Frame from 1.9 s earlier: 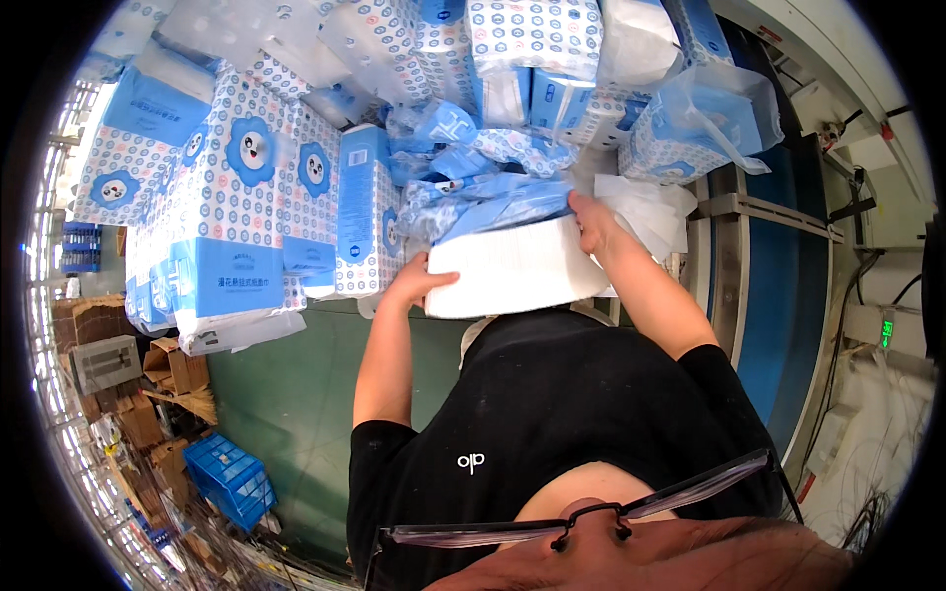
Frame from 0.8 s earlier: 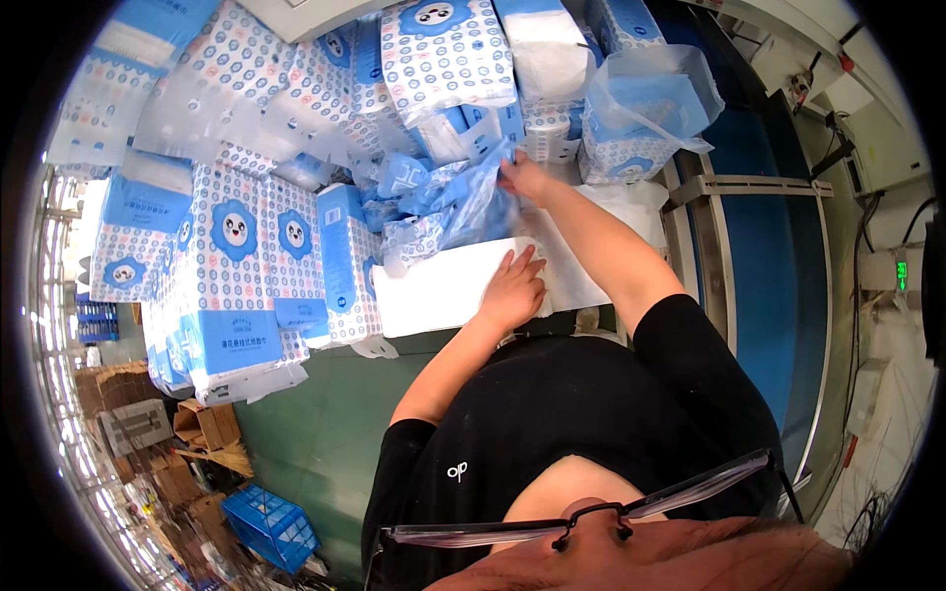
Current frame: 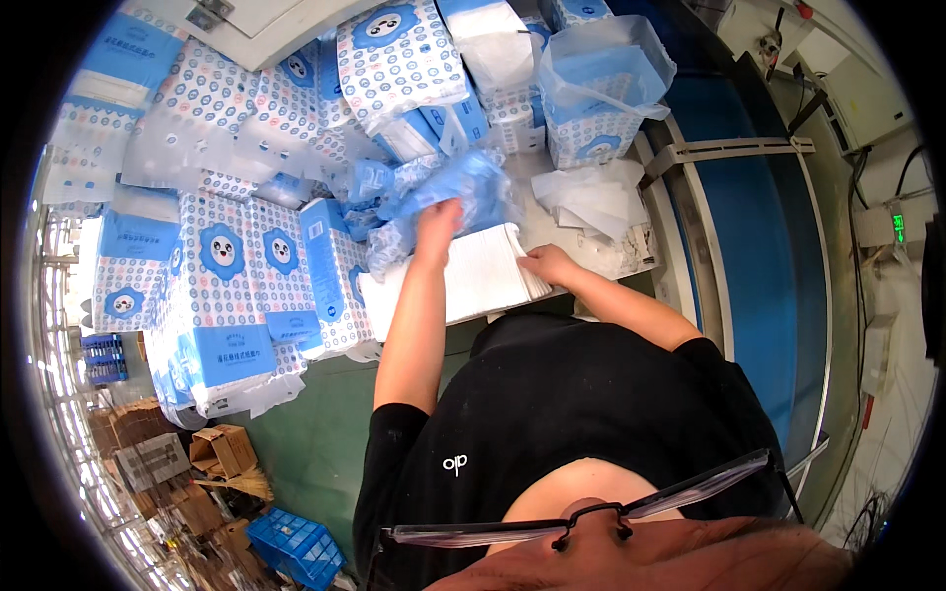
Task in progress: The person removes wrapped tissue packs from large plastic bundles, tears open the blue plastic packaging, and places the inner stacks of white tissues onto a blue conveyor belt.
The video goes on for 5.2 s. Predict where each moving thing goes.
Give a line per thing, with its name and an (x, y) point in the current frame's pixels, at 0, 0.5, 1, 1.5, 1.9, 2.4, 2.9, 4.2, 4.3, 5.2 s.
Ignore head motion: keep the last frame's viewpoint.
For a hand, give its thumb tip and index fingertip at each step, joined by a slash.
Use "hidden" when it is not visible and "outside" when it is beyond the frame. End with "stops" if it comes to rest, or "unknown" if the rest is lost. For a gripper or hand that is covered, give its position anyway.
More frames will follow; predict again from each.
long white tissue stack: (455, 279) (448, 293) (447, 290) (446, 292) (445, 294) stops
crumpled blue plastic wrapper: (443, 204) (450, 231) stops
thin bunch of white tissues: (520, 260) (563, 241) (596, 189) stops
left hand: (459, 197)/(458, 195) (511, 268)/(500, 250) (519, 267)/(521, 255) (519, 265)/(512, 245) (516, 262)/(508, 247) (517, 265)/(505, 248) (512, 265)/(505, 257) (509, 247)/(510, 232) (507, 248)/(507, 234) (527, 268)/(524, 267)
right hand: (517, 261)/(523, 263) (570, 241)/(575, 238) (599, 220)/(591, 196) (524, 256)/(520, 264) (521, 269)/(520, 267) (523, 277)/(525, 277) (530, 257)/(538, 264) (523, 282)/(529, 256) (514, 290)/(516, 256) (616, 132)/(608, 133)

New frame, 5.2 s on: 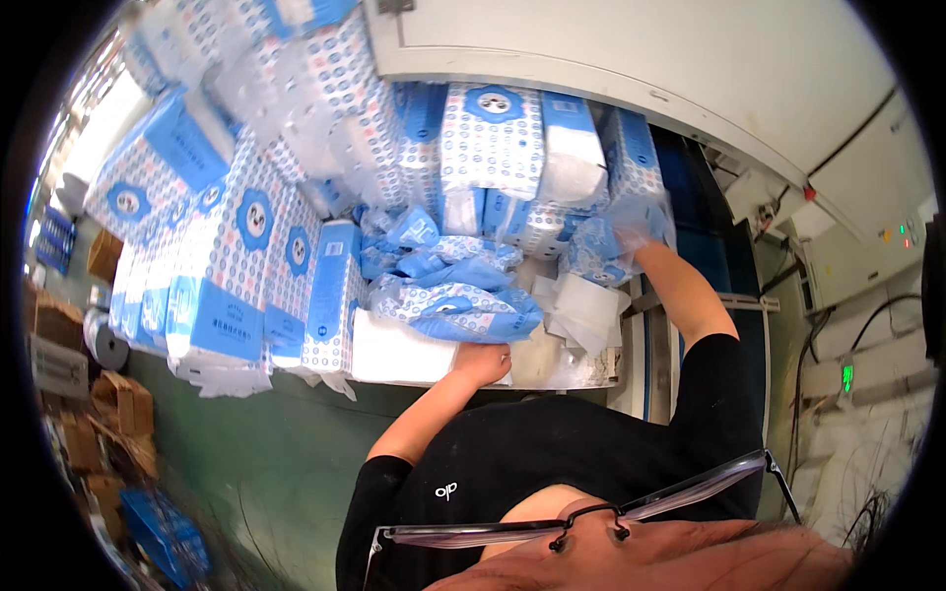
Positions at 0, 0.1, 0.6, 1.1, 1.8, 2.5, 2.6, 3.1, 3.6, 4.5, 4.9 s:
open blue patterned tissue bag: (618, 239) (611, 253) (606, 267) (607, 269) (625, 280) (637, 331) (630, 320) (599, 268) (609, 279) (601, 274) (601, 274)
short white tissue stack: hidden hidden hidden hidden hidden hidden hidden (721, 333) (708, 345) (694, 343) (560, 358)
left hand: (507, 358)/(503, 356) (508, 358)/(503, 355) (506, 355)/(502, 351) (504, 357)/(500, 353) (510, 361)/(508, 339) (563, 307)/(566, 284) (553, 284)/(560, 268) (558, 263)/(519, 237) (574, 309)/(570, 291) (528, 372)/(516, 364) (505, 377)/(501, 372)
right hand: (618, 262)/(610, 261) (613, 266)/(606, 265) (604, 277)/(594, 273) (605, 283)/(593, 276) (626, 309)/(609, 294) (627, 357)/(610, 336) (643, 350)/(629, 328) (741, 356)/(734, 322) (734, 342)/(717, 299) (709, 330)/(694, 298) (560, 356)/(584, 328)

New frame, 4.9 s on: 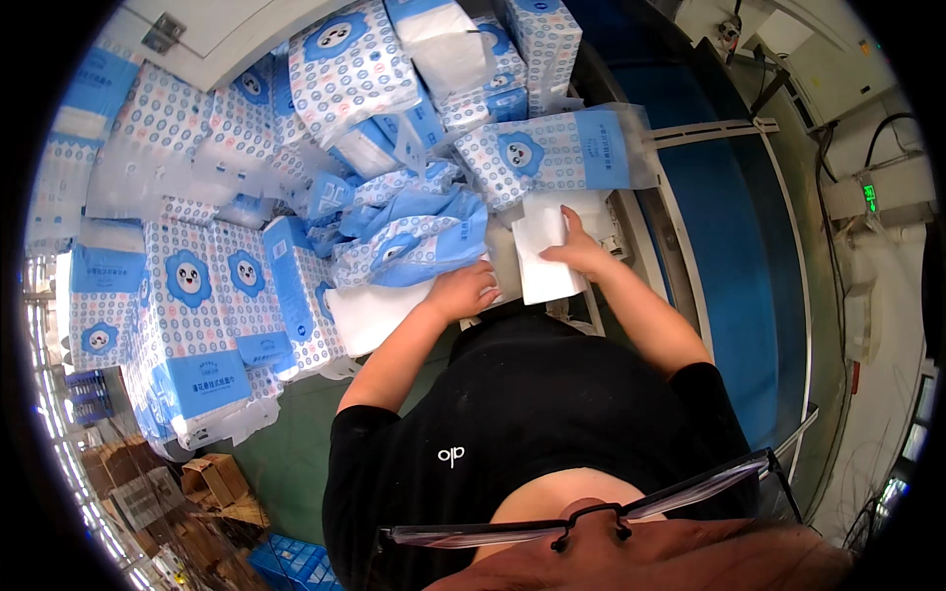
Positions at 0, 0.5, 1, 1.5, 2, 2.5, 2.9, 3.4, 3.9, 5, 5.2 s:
long white tissue stack: (402, 306) (396, 312) (425, 304) (437, 299) (439, 288) (449, 276) (441, 276) (441, 271) (433, 298) stops
short white tissue stack: (547, 251) (505, 271) (511, 271) (530, 258) (540, 250) (545, 238) (529, 236) (527, 235) (518, 268) (513, 257) hidden
left hand: (496, 294)/(491, 289) (487, 309)/(486, 298) (385, 314)/(379, 308) (383, 303)/(343, 305) (395, 329)/(372, 309) (391, 324)/(347, 295) (389, 322)/(345, 293) (392, 315)/(368, 297) (388, 321)/(364, 316) (512, 272)/(505, 263) (504, 273)/(499, 264)
right hand: (544, 251)/(562, 209) (493, 280)/(525, 218) (510, 253)/(527, 239) (520, 245)/(546, 236) (526, 272)/(545, 223) (538, 268)/(571, 212) (520, 276)/(520, 234) (511, 267)/(532, 227) (514, 266)/(525, 260) (518, 259)/(527, 243) (535, 257)/(553, 238)

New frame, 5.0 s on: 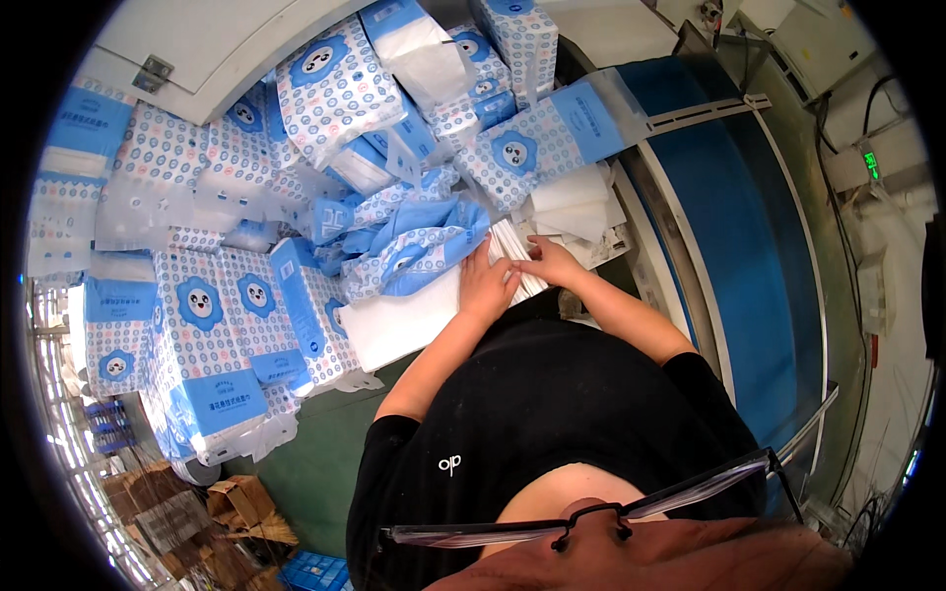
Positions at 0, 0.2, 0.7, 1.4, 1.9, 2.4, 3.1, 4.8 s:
long white tissue stack: (438, 306) (432, 309) (430, 304) (431, 296) (428, 306) (432, 305) (469, 303) (623, 215)
small bunch of folded white tissues: hidden (539, 244) (554, 229) (575, 195) stops
left hand: (517, 274)/(509, 265) (509, 276)/(504, 267) (505, 275)/(502, 266) (509, 279)/(503, 259) (508, 303)/(488, 258) (372, 353)/(363, 351) (398, 335)/(402, 339) (511, 267)/(438, 205)
right hand: (522, 260)/(530, 244) (539, 257)/(556, 237) (571, 240)/(574, 228) (576, 220)/(570, 192) (499, 261)/(510, 254) (492, 271)/(516, 234) (508, 237)/(524, 219) (664, 274)/(724, 241)

